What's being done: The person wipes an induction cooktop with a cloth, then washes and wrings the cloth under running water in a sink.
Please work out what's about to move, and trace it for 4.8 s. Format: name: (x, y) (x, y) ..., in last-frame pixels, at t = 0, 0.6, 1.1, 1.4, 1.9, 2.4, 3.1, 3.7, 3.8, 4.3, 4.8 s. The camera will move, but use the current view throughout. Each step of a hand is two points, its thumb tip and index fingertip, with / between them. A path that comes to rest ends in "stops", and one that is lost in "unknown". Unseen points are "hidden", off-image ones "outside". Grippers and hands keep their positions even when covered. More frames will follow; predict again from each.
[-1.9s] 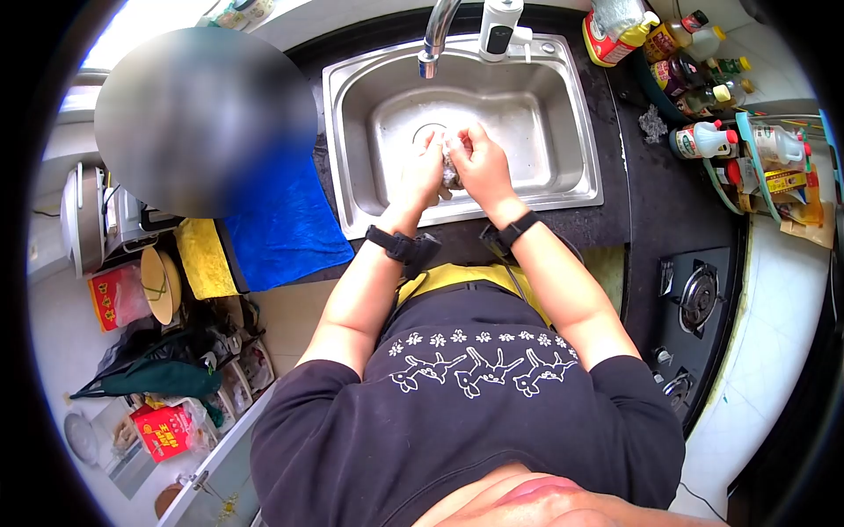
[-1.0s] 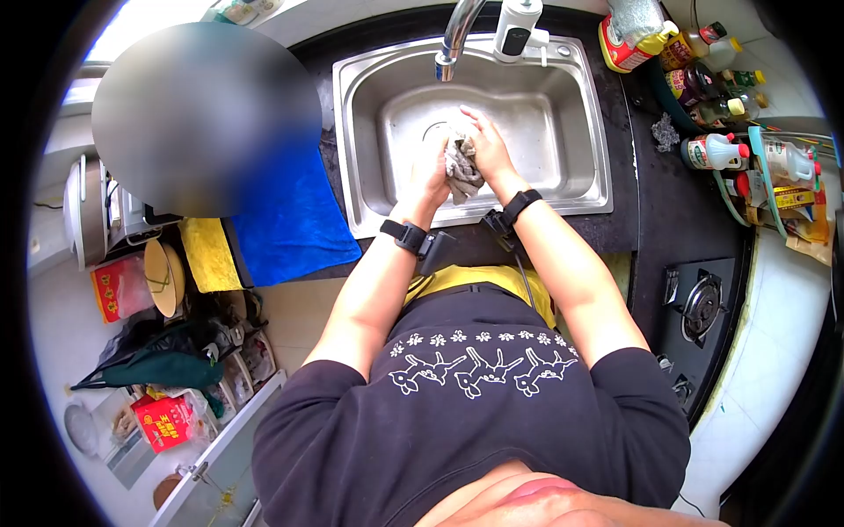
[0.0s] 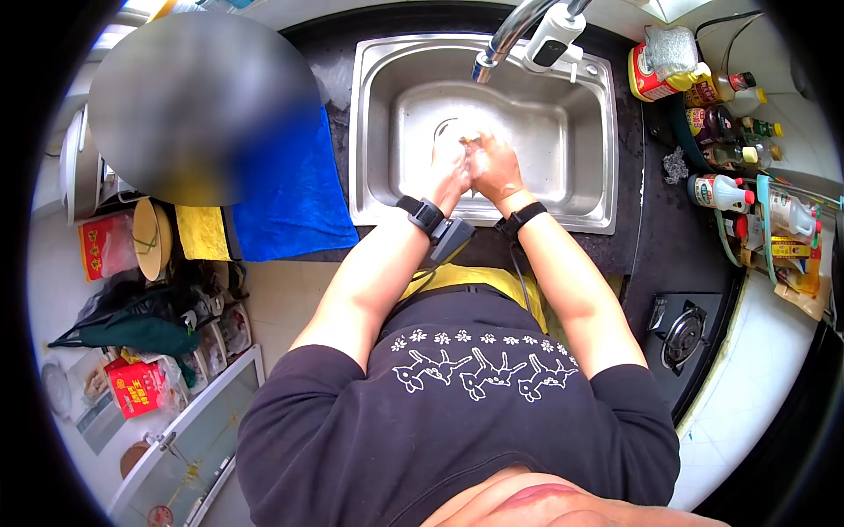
light gray cloth: (470, 155) (464, 140) (518, 121) (540, 107) (536, 106) (526, 106) (460, 126) (439, 135) (439, 137) (446, 130) (459, 129)
left hand: (462, 123)/(473, 124) (450, 129)/(468, 123) (499, 97)/(516, 96) (530, 87)/(543, 86) (524, 87)/(534, 85) (516, 88)/(518, 81) (444, 127)/(448, 97) (410, 142)/(408, 120) (405, 142)/(403, 123) (416, 118)/(427, 117) (448, 116)/(448, 108)
right hand: (467, 144)/(468, 124) (467, 149)/(473, 123) (525, 107)/(547, 91) (545, 97)/(566, 80) (540, 98)/(558, 81) (530, 97)/(554, 80) (486, 96)/(488, 90) (475, 107)/(466, 101) (476, 112)/(468, 107) (497, 95)/(488, 95) (488, 100)/(480, 95)

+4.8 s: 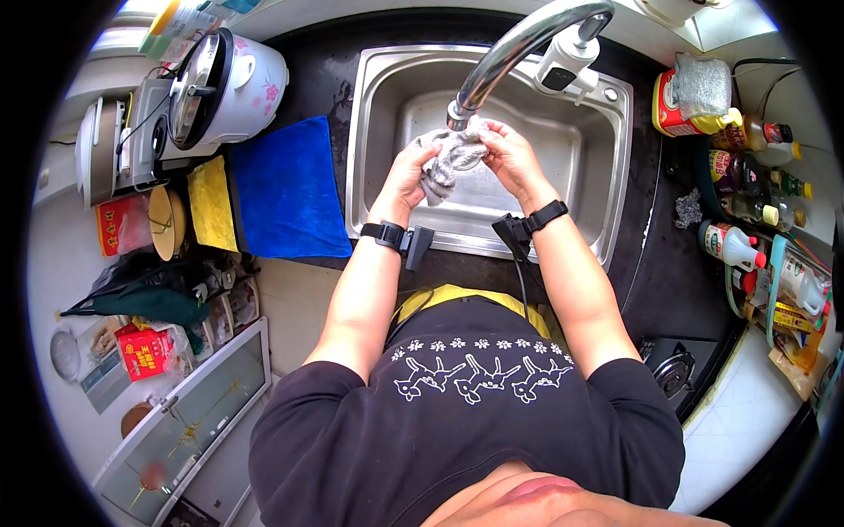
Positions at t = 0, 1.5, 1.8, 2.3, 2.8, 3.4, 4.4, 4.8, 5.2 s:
light gray cloth: (451, 158) hidden (464, 161) (442, 145) (419, 156) (442, 143) (462, 150) (470, 152) (457, 149)
left hand: (440, 144)/(444, 132) (454, 124)/(475, 123) (447, 124)/(465, 122) (413, 162)/(414, 143) (377, 157)/(381, 147) (427, 128)/(463, 119) (459, 134)/(477, 129) (464, 155)/(454, 127) (439, 164)/(457, 140)
right hand: (483, 129)/(478, 122) (453, 161)/(444, 141) (457, 131)/(453, 132) (501, 117)/(498, 108) (463, 135)/(456, 123) (443, 148)/(446, 131) (453, 151)/(452, 141) (489, 124)/(465, 128) (484, 120)/(471, 116)

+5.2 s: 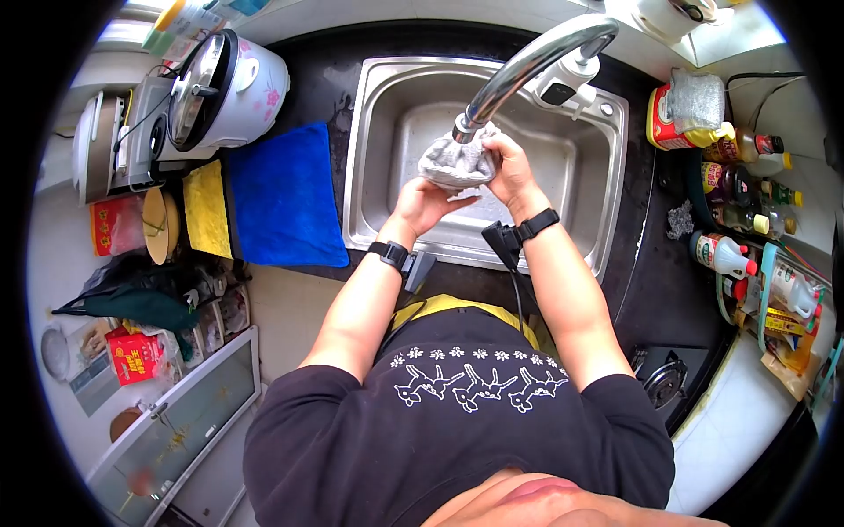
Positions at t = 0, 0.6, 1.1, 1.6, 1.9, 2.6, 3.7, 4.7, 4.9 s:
light gray cloth: (458, 161) (444, 149) (450, 154) (457, 159) (462, 155) (469, 149) (509, 141) (448, 184) (434, 188)
left hand: (439, 175)/(457, 152) (447, 133)/(454, 117) (448, 140)/(473, 133) (450, 120)/(477, 120) (449, 134)/(471, 131) (414, 151)/(417, 131) (457, 138)/(456, 110) (438, 161)/(461, 161) (422, 156)/(453, 159)
right hand: (485, 133)/(472, 129) (443, 158)/(455, 135) (455, 161)/(450, 140) (454, 172)/(453, 134) (443, 166)/(445, 158) (520, 131)/(519, 125) (563, 126)/(562, 126) (434, 200)/(433, 171) (430, 207)/(434, 180)

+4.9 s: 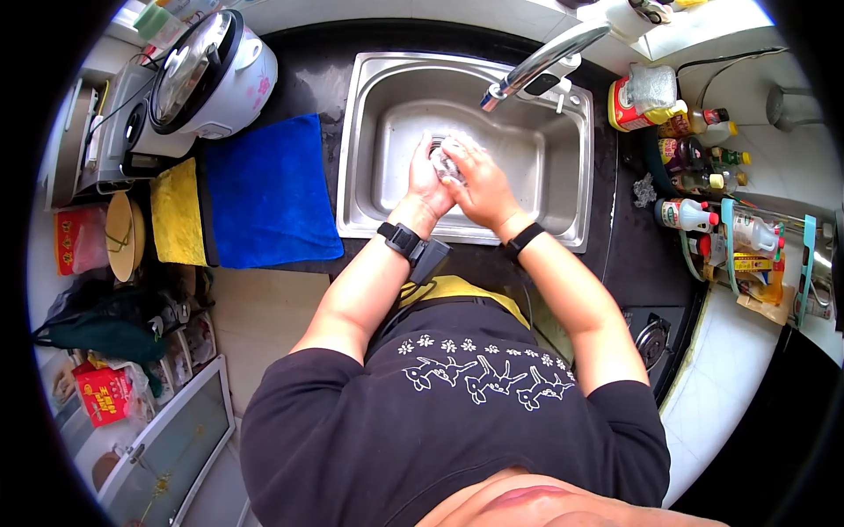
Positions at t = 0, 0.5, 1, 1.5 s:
light gray cloth: (446, 161) (453, 164) (460, 168) (524, 209)
left hand: (429, 134)/(459, 137) (437, 149)/(455, 146) (457, 147)/(476, 147) (517, 186)/(529, 183)
right hand: (448, 175)/(449, 151) (431, 175)/(433, 166) (463, 176)/(460, 168) (539, 211)/(540, 196)

